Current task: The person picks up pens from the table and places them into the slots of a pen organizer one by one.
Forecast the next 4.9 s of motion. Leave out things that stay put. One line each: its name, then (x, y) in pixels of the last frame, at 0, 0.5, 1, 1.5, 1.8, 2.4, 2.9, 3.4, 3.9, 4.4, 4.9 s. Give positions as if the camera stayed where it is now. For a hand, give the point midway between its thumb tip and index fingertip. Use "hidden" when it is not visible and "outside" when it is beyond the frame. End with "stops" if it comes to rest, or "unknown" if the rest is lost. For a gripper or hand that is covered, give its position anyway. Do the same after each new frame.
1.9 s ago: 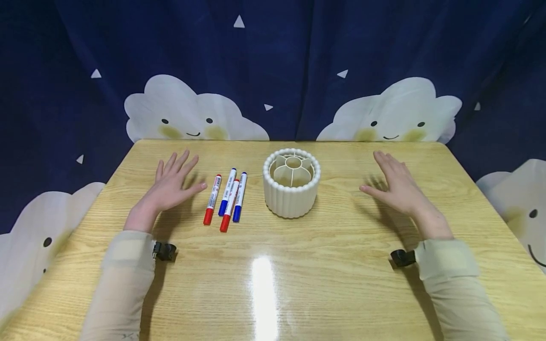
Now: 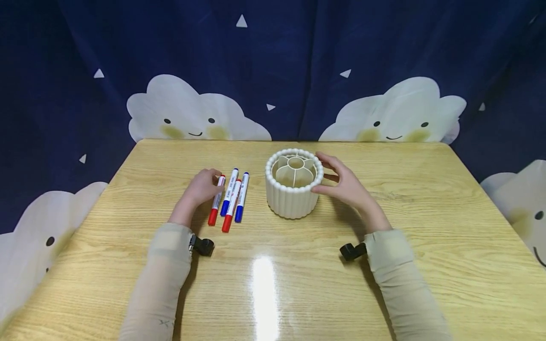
red-capped white marker: (218, 200) (215, 198) (220, 176) (230, 159) (235, 151) (251, 130) (270, 117) (294, 121) (300, 135) (303, 145) (302, 147)
left hand: (224, 180) (223, 175) (224, 153) (230, 137) (234, 127) (248, 107) (267, 96) (292, 100) (301, 116) (305, 134) (305, 144)

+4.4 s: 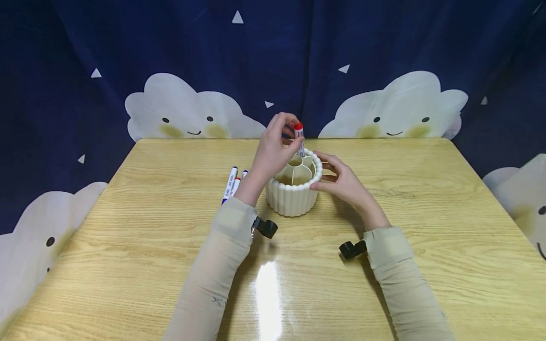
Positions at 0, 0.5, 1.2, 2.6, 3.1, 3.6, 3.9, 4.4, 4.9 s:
blue-capped white marker: (230, 185) (230, 185) (230, 185) (230, 185) (229, 186) (229, 172) (230, 162) (241, 139) (255, 125)
left hand: (303, 131) (303, 141) (302, 148) (233, 178) (232, 173) (231, 159) (233, 154) (244, 135) (257, 121)

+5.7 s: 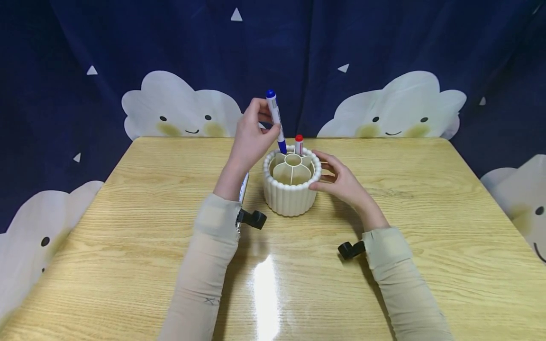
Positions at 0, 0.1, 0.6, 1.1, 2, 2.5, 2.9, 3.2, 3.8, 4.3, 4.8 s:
blue-capped white marker: (277, 123) (279, 124) (282, 131) (284, 136) (280, 146) stops
red-capped white marker: (230, 203) (230, 203) (230, 203) (230, 203) (230, 203) (230, 203) (230, 203) (230, 203) (231, 202) (229, 198) (230, 180)
left hand: (278, 117) (279, 119) (283, 117) (286, 128) (284, 139) (255, 144) (246, 166) (242, 183) (241, 181) (239, 176) (233, 157)

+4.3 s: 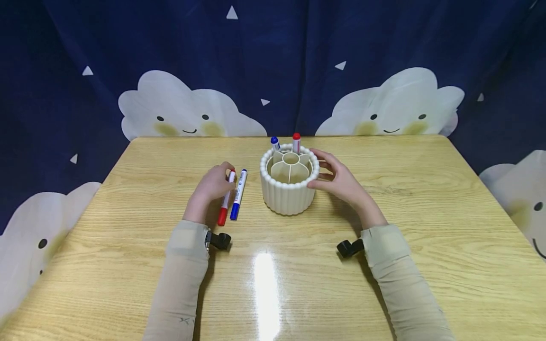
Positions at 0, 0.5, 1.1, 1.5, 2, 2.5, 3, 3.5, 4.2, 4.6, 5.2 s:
red-capped white marker: (227, 198) (227, 180) (232, 153) (243, 136) (262, 131) (270, 136) (273, 141) (274, 147) (274, 152) (271, 154) (271, 154)
left hand: (237, 175) (231, 157) (232, 130) (241, 112) (261, 110) (270, 118) (276, 131) (279, 143) (280, 149) (271, 143) (248, 164)

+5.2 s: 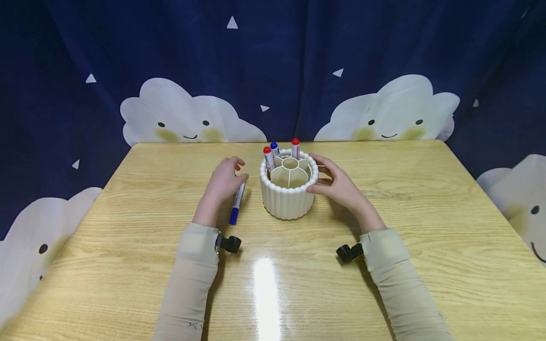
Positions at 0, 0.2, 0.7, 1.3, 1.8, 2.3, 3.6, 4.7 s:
blue-capped white marker: (238, 199) (238, 199) (239, 199) (237, 196) (235, 187) (238, 174) (273, 150) (282, 171)
left hand: (248, 169) (246, 176) (246, 181) (244, 175) (239, 165) (237, 151) (270, 132) (282, 165)

